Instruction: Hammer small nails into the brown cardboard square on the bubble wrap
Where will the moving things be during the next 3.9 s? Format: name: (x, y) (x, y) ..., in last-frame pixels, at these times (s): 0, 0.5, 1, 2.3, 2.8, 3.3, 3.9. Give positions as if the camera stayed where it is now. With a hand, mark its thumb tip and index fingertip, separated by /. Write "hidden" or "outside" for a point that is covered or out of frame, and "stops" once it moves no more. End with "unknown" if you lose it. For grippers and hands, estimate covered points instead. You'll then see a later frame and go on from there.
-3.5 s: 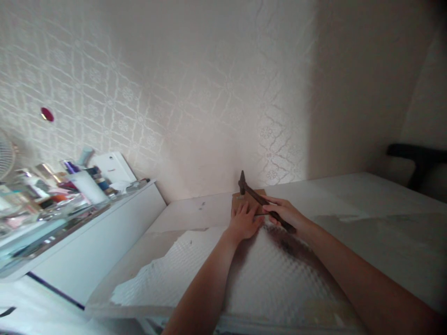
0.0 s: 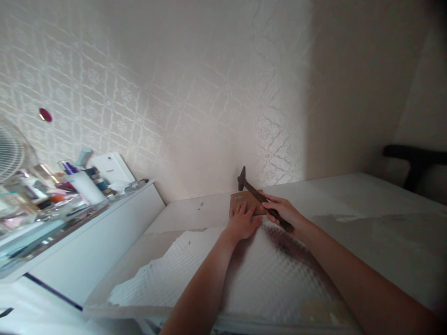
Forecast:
hammer with dark wooden handle: (258, 196) (259, 198) (258, 197) (258, 198) (259, 197) (257, 200) (272, 197)
right hand: (262, 205)/(256, 194) (263, 205)/(256, 195) (263, 205)/(256, 195) (261, 206)/(255, 195) (262, 206)/(255, 195) (261, 207)/(254, 196) (276, 211)/(273, 201)

